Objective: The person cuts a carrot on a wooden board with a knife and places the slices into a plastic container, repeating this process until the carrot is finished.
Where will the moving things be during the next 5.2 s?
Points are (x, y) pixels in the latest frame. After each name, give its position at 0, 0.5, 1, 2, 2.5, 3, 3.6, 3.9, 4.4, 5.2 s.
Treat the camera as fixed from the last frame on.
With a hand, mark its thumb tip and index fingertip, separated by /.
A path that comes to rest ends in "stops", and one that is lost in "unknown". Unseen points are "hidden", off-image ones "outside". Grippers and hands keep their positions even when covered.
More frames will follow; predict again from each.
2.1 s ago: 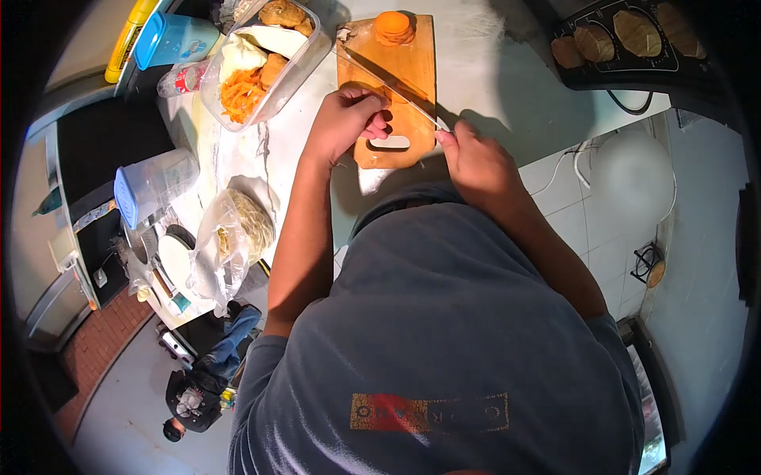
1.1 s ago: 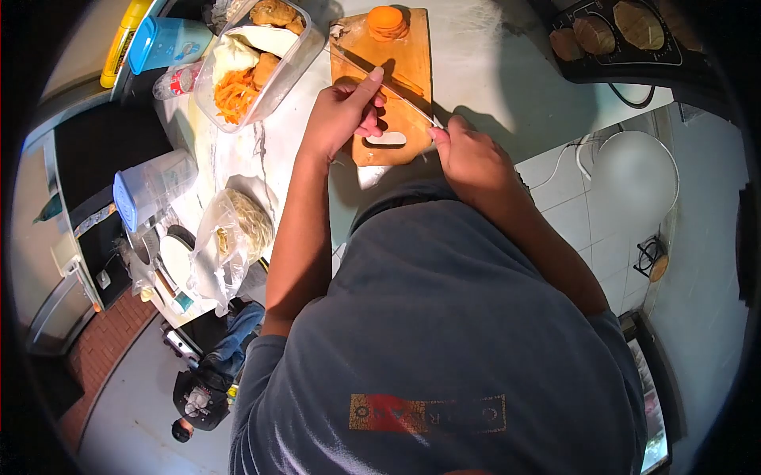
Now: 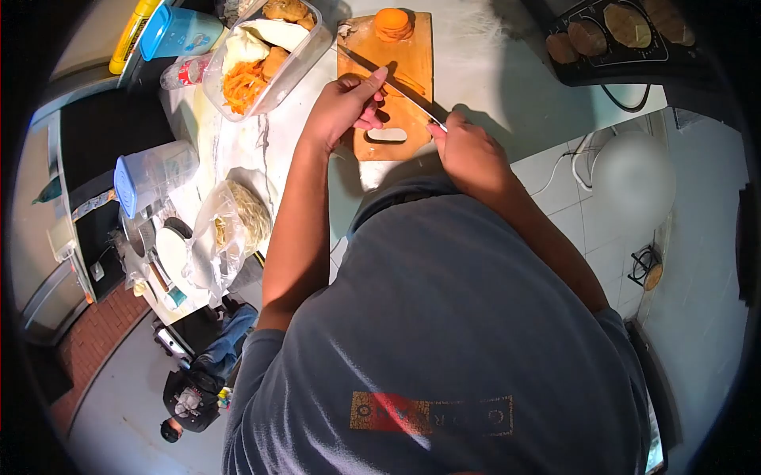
left hand: (384, 72)/(375, 99) (388, 91)/(381, 98) (385, 95)/(380, 98) (388, 94)/(380, 97) (384, 87)/(379, 99) (384, 72)/(372, 102) (389, 95)/(382, 102) (387, 94)/(382, 101) (385, 97)/(380, 101) (386, 75)/(376, 103)

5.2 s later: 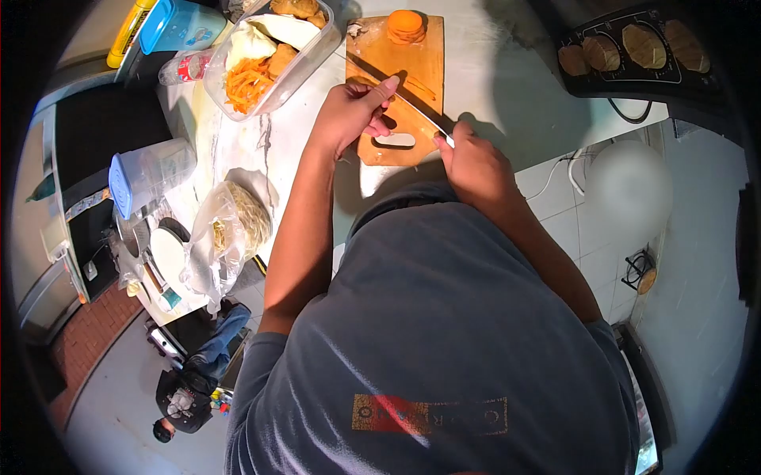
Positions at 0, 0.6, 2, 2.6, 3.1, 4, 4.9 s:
kitchen knife: (415, 108) (417, 105) (442, 116) (421, 100) (438, 100) (419, 121) (429, 105)
bunch of thin carrot strips: (402, 102) (401, 101) (405, 92) (403, 94) (414, 90) (414, 90) (399, 98)
left hand: (398, 79)/(385, 107) (394, 101)/(387, 103) (395, 96)/(388, 104) (396, 96)/(387, 102) (385, 102)/(382, 102) (375, 133)/(396, 108) (381, 113)/(377, 95)
right hand: (439, 141)/(460, 144) (443, 141)/(464, 140) (478, 160)/(499, 158) (452, 136)/(473, 135) (469, 134)/(494, 133) (451, 146)/(473, 146) (460, 137)/(474, 144)

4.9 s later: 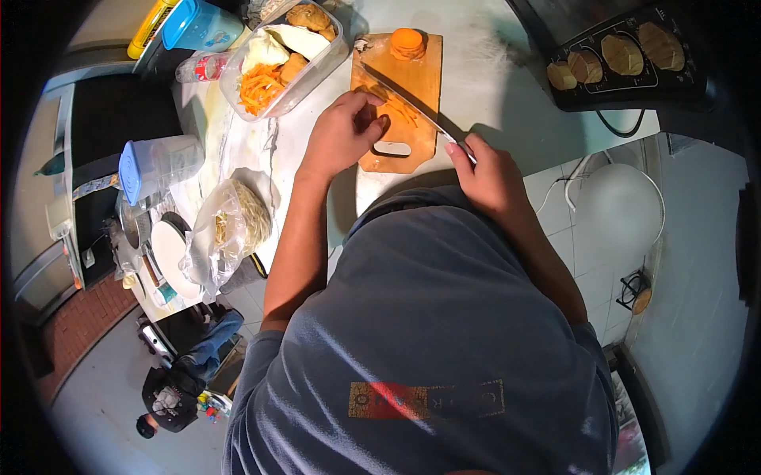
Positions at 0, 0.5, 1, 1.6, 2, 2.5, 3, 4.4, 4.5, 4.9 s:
kitchen knife: (426, 116) (445, 108) (444, 104) (447, 100) (448, 98) (437, 102) (437, 98) (470, 83) (463, 89) (430, 114)
bunch of thin carrot strips: (397, 108) (400, 111) (405, 111) (394, 94) (379, 85) (247, 87) (238, 87) hidden hidden hidden
round carrot slices: (407, 39) (407, 39) (407, 39) (407, 39) (407, 39) (407, 39) (407, 39) (401, 87) (401, 102) (403, 107)
left hand: (381, 122)/(378, 105) (395, 118)/(397, 101) (398, 119)/(405, 104) (390, 104)/(387, 95) (374, 92)/(369, 90) (251, 83)/(247, 83) (249, 79)/(236, 70) (405, 101)/(394, 58) (406, 115)/(394, 68) (379, 112)/(363, 85)
right hand: (453, 146)/(467, 154) (469, 142)/(483, 151) (472, 141)/(487, 153) (476, 141)/(491, 157) (478, 138)/(492, 155) (467, 141)/(483, 152) (467, 139)/(483, 149) (501, 135)/(508, 145) (493, 138)/(502, 149) (466, 148)/(475, 157)

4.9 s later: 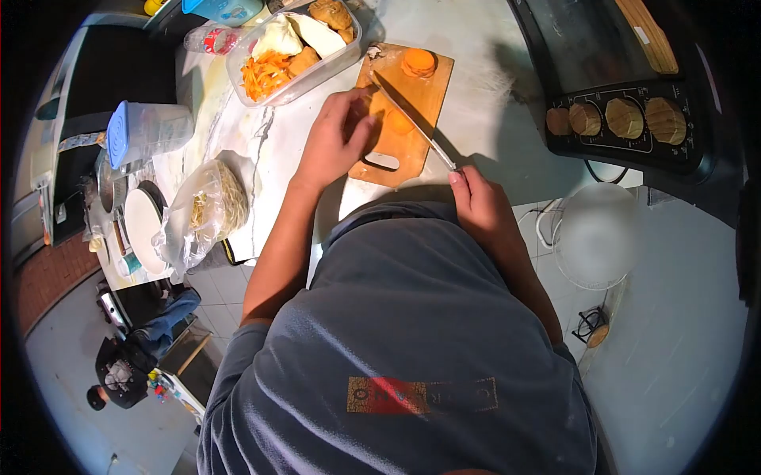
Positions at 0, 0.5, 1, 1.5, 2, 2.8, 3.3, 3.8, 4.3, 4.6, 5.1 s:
kitchen knife: (427, 134) (419, 136) (418, 136) (419, 136) (420, 135) (429, 138) (427, 135) (453, 131) (441, 135) (431, 131) (430, 135)
left hand: (378, 124)/(368, 93) (384, 100)/(376, 112) (387, 101)/(379, 113) (388, 100)/(380, 114) (389, 98)/(384, 111) (399, 134)/(379, 120) (397, 137)/(377, 122) (404, 127)/(400, 108) (396, 113)/(381, 117) (391, 114)/(381, 115) (395, 119)/(384, 119)
right hand: (455, 174)/(460, 183) (444, 175)/(456, 181) (444, 176)/(456, 185) (446, 171)/(460, 181) (443, 173)/(460, 180) (455, 183)/(472, 182) (450, 180)/(469, 183) (470, 182)/(484, 192) (457, 177)/(472, 187) (451, 173)/(466, 185) (449, 177)/(462, 191)

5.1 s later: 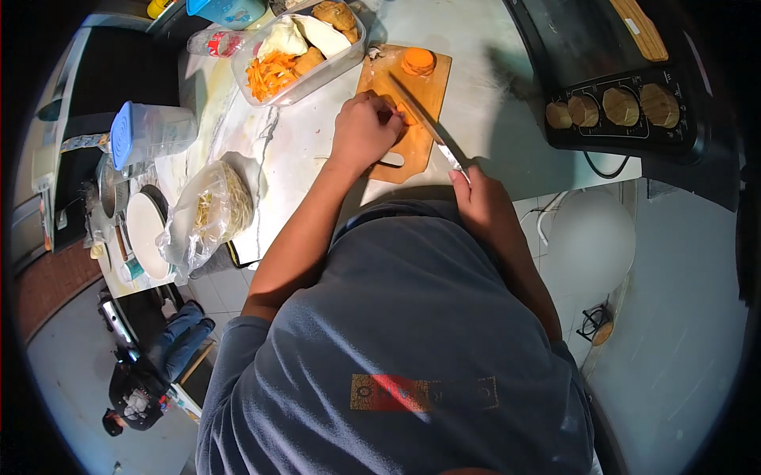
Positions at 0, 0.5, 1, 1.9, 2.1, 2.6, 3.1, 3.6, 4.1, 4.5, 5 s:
kitchen knife: (434, 132) (432, 129) (436, 132) (425, 132) (425, 132) (424, 131) (422, 131) (421, 128) (420, 128) (420, 128) (421, 122)
left hand: (399, 117)/(389, 117) (399, 117)/(388, 117) (399, 115)/(390, 118) (401, 113)/(388, 116) (400, 113)/(388, 116) (402, 111)/(389, 115) (402, 112)/(389, 115) (401, 112)/(389, 114) (409, 98)/(395, 113) (412, 98)/(394, 114) (406, 115)/(390, 117)
right hand: (454, 172)/(467, 186) (449, 169)/(462, 181) (453, 173)/(467, 186) (440, 169)/(455, 179) (440, 169)/(454, 180) (440, 169)/(454, 178) (441, 168)/(455, 176) (438, 165)/(451, 172) stops

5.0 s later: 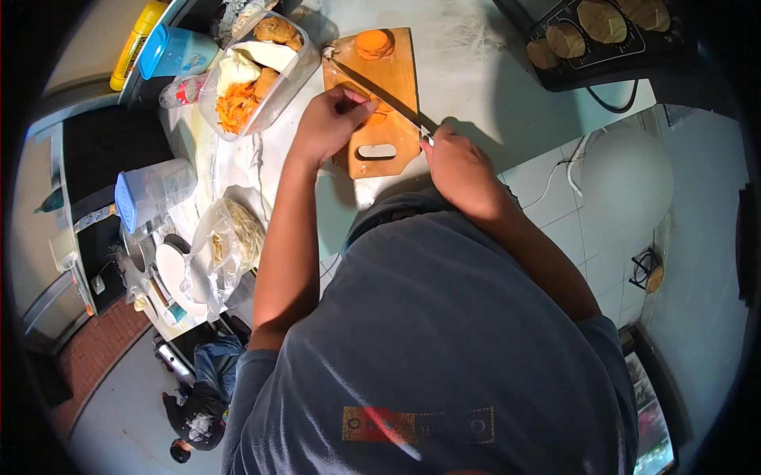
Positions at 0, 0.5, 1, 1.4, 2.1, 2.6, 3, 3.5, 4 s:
left hand: (377, 102)/(364, 109) (377, 105)/(363, 109) (374, 105)/(366, 107) (374, 105)/(365, 107) (374, 105)/(366, 106) (374, 105)/(365, 107) (367, 88)/(368, 100) (376, 83)/(364, 104) (377, 106)/(364, 112)

